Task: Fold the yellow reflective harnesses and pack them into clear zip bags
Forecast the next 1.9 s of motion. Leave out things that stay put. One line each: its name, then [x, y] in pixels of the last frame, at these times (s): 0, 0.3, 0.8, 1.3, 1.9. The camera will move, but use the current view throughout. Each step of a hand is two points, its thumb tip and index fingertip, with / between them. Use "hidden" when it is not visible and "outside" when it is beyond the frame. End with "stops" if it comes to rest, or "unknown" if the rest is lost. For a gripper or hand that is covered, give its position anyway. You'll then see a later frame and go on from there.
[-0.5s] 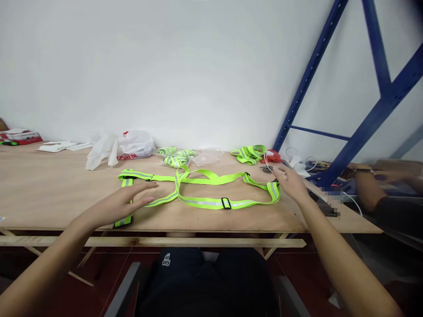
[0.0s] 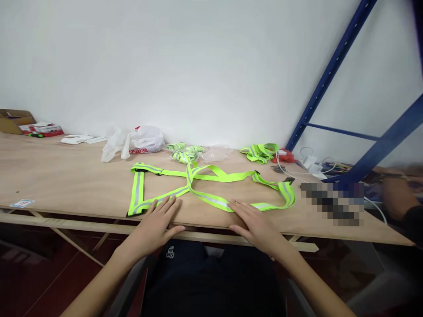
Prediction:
yellow reflective harness with black buckles: [196, 187] [198, 191] [200, 190] [203, 191] [203, 190]
left hand: [184, 227]/[183, 202] [168, 214]/[170, 198] [136, 199]/[139, 194] [130, 205]/[144, 195] [142, 201]/[148, 197]
right hand: [230, 227]/[226, 207] [238, 228]/[230, 215] [258, 214]/[248, 211] [262, 212]/[251, 210] [262, 211]/[250, 205]

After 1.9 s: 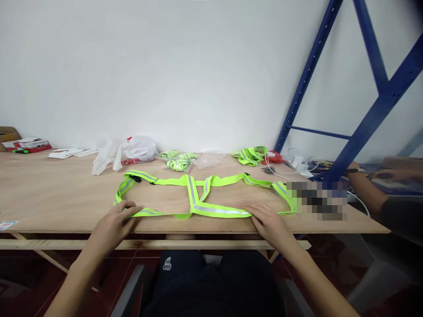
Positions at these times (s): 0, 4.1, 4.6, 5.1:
right hand: [254, 212]/[243, 207] [294, 212]/[290, 205] [291, 201]/[293, 202] [285, 200]/[300, 206]

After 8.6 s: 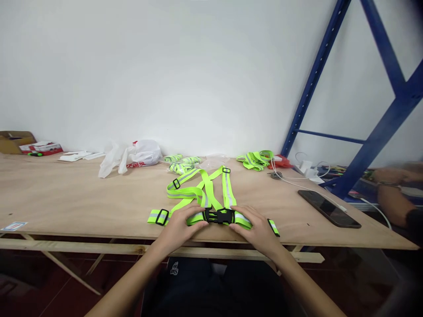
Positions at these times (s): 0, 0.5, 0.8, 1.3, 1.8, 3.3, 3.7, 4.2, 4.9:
left hand: [207, 222]/[207, 211] [210, 227]/[210, 213] [209, 227]/[209, 215] [168, 227]/[173, 212] [162, 214]/[165, 204] [186, 188]/[179, 186] [197, 158]/[190, 162] [207, 152]/[204, 154] [203, 170]/[202, 170]
right hand: [231, 221]/[229, 208] [226, 226]/[225, 211] [226, 229]/[226, 208] [267, 232]/[259, 215] [269, 219]/[262, 207] [225, 240]/[216, 220] [223, 245]/[214, 223] stops

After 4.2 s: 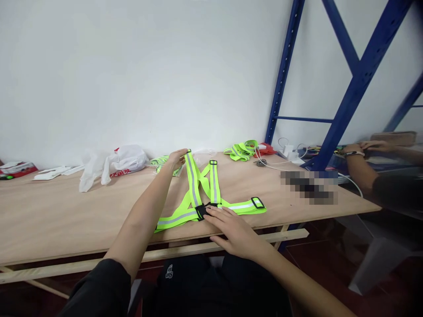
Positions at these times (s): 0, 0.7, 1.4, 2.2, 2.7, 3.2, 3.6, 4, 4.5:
left hand: [191, 150]/[189, 152] [191, 168]/[190, 168] [209, 165]/[208, 164] [210, 186]/[209, 180] [171, 214]/[175, 199] [156, 225]/[161, 211] [153, 222]/[157, 212] [160, 195]/[159, 188] [220, 191]/[217, 185]
right hand: [212, 237]/[203, 217] [212, 237]/[203, 218] [212, 237]/[203, 216] [213, 237]/[203, 217] [213, 234]/[203, 216] [253, 207]/[249, 198] [216, 235]/[205, 216] stops

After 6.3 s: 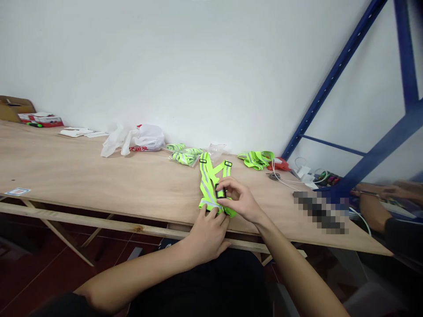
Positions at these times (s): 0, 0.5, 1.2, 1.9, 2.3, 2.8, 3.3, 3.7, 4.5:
left hand: [232, 244]/[231, 217] [226, 241]/[227, 228] [208, 208]/[208, 207] [212, 217]/[210, 216] [212, 216]/[215, 207] [208, 217]/[214, 212] [206, 216]/[209, 213] [213, 220]/[209, 213] [213, 218]/[210, 212]
right hand: [216, 200]/[218, 192] [196, 200]/[197, 199] [217, 199]/[214, 196] [227, 220]/[228, 219] [224, 223]/[216, 212] [223, 223]/[218, 213] [223, 223]/[218, 214] [223, 223]/[219, 214] [223, 223]/[218, 208]

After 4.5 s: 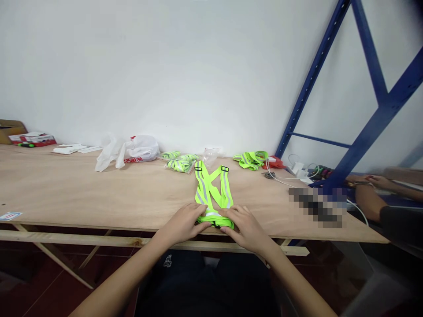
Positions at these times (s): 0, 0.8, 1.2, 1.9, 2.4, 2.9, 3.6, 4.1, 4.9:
left hand: [211, 224]/[207, 217] [210, 223]/[204, 220] [205, 223]/[203, 224] [201, 223]/[202, 218] [199, 221]/[198, 219] [200, 222]/[203, 219] stops
right hand: [221, 227]/[215, 213] [222, 228]/[215, 213] [220, 229]/[217, 217] [219, 229]/[219, 220] [219, 229]/[219, 221] [215, 228]/[218, 221] [210, 228]/[210, 217] [211, 227]/[212, 213] [211, 226]/[207, 207]

